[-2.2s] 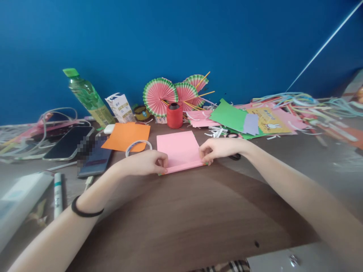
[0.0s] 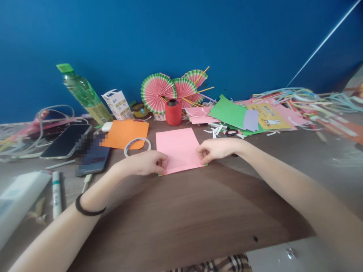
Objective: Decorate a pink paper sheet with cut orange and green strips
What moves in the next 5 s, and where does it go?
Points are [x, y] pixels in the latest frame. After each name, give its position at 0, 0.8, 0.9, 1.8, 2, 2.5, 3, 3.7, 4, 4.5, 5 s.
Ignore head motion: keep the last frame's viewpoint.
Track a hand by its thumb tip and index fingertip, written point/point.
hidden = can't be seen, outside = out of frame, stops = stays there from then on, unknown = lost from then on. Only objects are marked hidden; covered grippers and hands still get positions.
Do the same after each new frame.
pink paper sheet with orange and green strips: [179, 150] [179, 150] [179, 150] [180, 150] [180, 150] [180, 150] [180, 150] [180, 149] [179, 150] [179, 150] [178, 141]
left hand: [165, 172]/[160, 172] [166, 173]/[160, 172] [165, 173]/[160, 172] [165, 171]/[171, 174] [165, 172]/[174, 173] [164, 172]/[179, 170] [162, 173]/[184, 171] [165, 172]/[171, 173] [164, 173]/[164, 174] [160, 172]/[159, 173] [156, 150]/[157, 153]
right hand: [203, 165]/[206, 163] [203, 166]/[206, 164] [203, 166]/[206, 163] [206, 165]/[204, 165] [205, 165]/[202, 167] [204, 165]/[198, 170] [206, 164]/[188, 170] [204, 166]/[200, 168] [206, 165]/[205, 165] [209, 170]/[207, 165] [207, 147]/[202, 148]

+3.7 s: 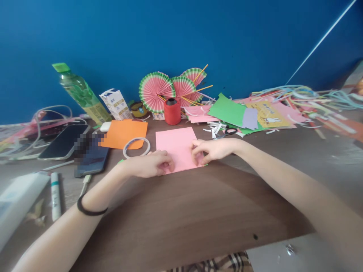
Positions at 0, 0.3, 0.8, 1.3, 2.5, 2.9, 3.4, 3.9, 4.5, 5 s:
pink paper sheet with orange and green strips: [179, 149] [178, 149] [178, 149] [177, 140] [182, 173] stops
left hand: [165, 172]/[171, 173] [163, 172]/[163, 173] [159, 172]/[158, 172] [155, 150]/[156, 152] [155, 148]/[156, 150] [154, 149]/[155, 150] [152, 149]/[154, 151] [153, 148]/[155, 150] [156, 149]/[157, 152] [155, 150]/[157, 154]
right hand: [203, 165]/[199, 167] [206, 164]/[204, 164] [208, 169]/[206, 164] [206, 146]/[201, 147] [193, 141]/[191, 143] [192, 142]/[190, 144] [194, 142]/[192, 144] [194, 141]/[192, 143] [197, 142]/[193, 145] [196, 147]/[195, 150]

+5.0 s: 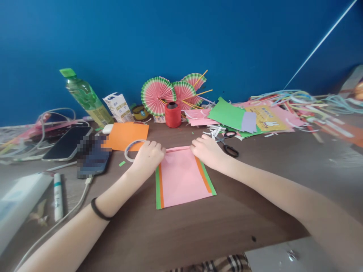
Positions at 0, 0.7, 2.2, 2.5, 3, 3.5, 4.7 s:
pink paper sheet with orange and green strips: [181, 175] [184, 176] [182, 175] [183, 174] [184, 169] [176, 121] [175, 146]
left hand: [157, 152]/[158, 156] [163, 161]/[170, 151] [166, 153]/[168, 151] [167, 150]/[171, 147] [162, 146]/[164, 149] [153, 132]/[156, 133] [162, 160]/[161, 166]
right hand: [196, 149]/[195, 152] [195, 154]/[183, 147] [190, 144]/[185, 144] [188, 146]/[187, 146] [193, 140]/[192, 140] [200, 124]/[194, 126] [195, 155]/[197, 156]

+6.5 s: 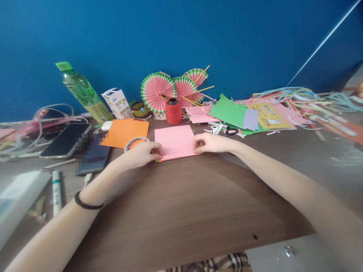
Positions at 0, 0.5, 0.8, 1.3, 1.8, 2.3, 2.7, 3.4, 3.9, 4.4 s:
pink paper sheet with orange and green strips: [175, 142] [176, 143] [175, 142] [175, 142] [176, 142] [175, 141] [176, 142] [176, 141] [177, 136] [182, 136]
left hand: [162, 158]/[161, 159] [162, 159]/[162, 159] [162, 159]/[162, 159] [161, 159]/[161, 159] [159, 160]/[173, 160] [165, 158]/[177, 157] [163, 160]/[166, 160] [163, 159]/[163, 157] [164, 146]/[164, 145] [177, 149]/[174, 147]
right hand: [196, 153]/[196, 152] [196, 154]/[197, 152] [196, 154]/[197, 153] [195, 154]/[196, 152] [195, 154]/[189, 157] [195, 155]/[182, 157] [195, 155]/[192, 157] [182, 161]/[179, 155] [186, 145]/[178, 146] [182, 147]/[170, 145]

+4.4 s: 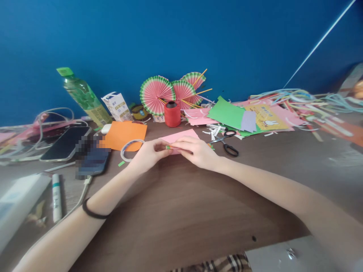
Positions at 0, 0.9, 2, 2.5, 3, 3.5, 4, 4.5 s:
pink paper sheet with orange and green strips: [180, 139] [180, 141] [179, 139] [179, 138] [179, 156] [181, 172] stops
left hand: [175, 151]/[173, 149] [171, 147]/[171, 152] [157, 142]/[157, 142] [154, 138]/[153, 142] [153, 138]/[156, 138] [157, 151]/[157, 154] stops
right hand: [180, 149]/[169, 147] [183, 151]/[172, 152] [198, 136]/[195, 135] [199, 131]/[195, 128] [196, 127]/[192, 124] [193, 144]/[189, 145] [193, 144]/[190, 147] [198, 145]/[193, 147]

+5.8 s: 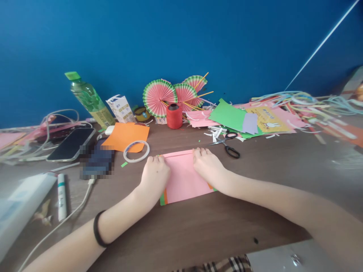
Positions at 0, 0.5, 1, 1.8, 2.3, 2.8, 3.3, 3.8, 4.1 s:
pink paper sheet with orange and green strips: [184, 177] [184, 178] [184, 177] [184, 178] [184, 175] [186, 169] [183, 159] [177, 133] [178, 145]
left hand: [160, 168]/[165, 164] [168, 165]/[173, 156] [166, 164]/[173, 155] [162, 158]/[163, 158] [164, 155]/[166, 152] [162, 151]/[162, 154] [159, 144]/[160, 145] [155, 145]/[158, 145] [160, 157]/[160, 159]
right hand: [202, 159]/[195, 152] [196, 159]/[180, 153] [200, 157]/[191, 153] [194, 151]/[190, 150] [195, 150]/[191, 145] [195, 143]/[192, 144] [196, 134]/[194, 136] [198, 138]/[196, 139] [200, 153]/[198, 152]

